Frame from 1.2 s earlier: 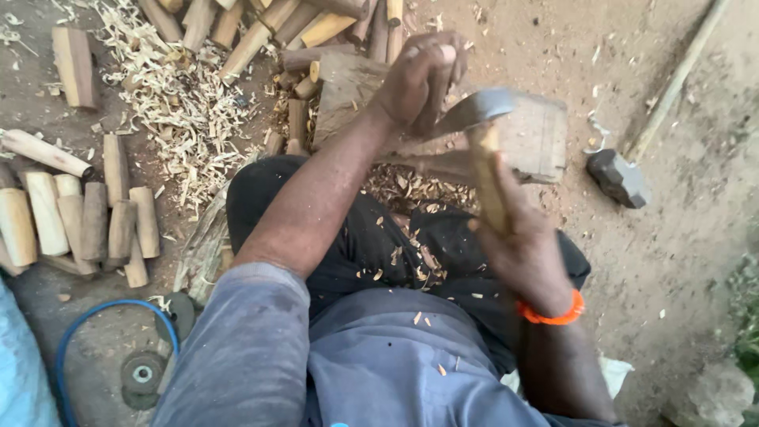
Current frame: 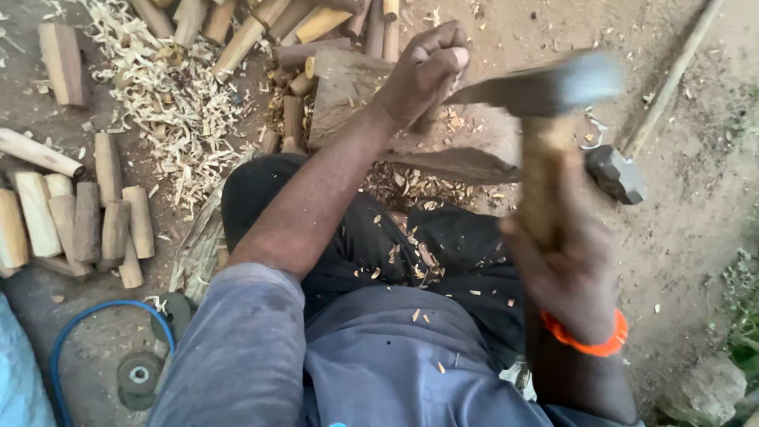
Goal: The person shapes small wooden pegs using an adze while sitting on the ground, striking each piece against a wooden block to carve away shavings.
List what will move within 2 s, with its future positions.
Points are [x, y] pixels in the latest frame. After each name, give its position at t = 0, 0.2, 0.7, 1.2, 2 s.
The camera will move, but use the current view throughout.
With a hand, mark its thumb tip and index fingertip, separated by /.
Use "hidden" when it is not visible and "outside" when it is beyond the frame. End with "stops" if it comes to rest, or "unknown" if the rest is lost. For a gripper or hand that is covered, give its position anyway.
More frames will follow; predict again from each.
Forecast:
adze with wooden handle: [543, 140] [536, 144] [485, 138] [615, 147] [583, 132]
left hand: [461, 58]/[453, 70] [460, 59]/[451, 70] [455, 50]/[449, 62] [444, 52]/[452, 65] [437, 53]/[444, 65]
right hand: [513, 231]/[572, 162] [493, 225]/[536, 155] [474, 221]/[506, 151] [539, 230]/[650, 159] [531, 227]/[604, 157]

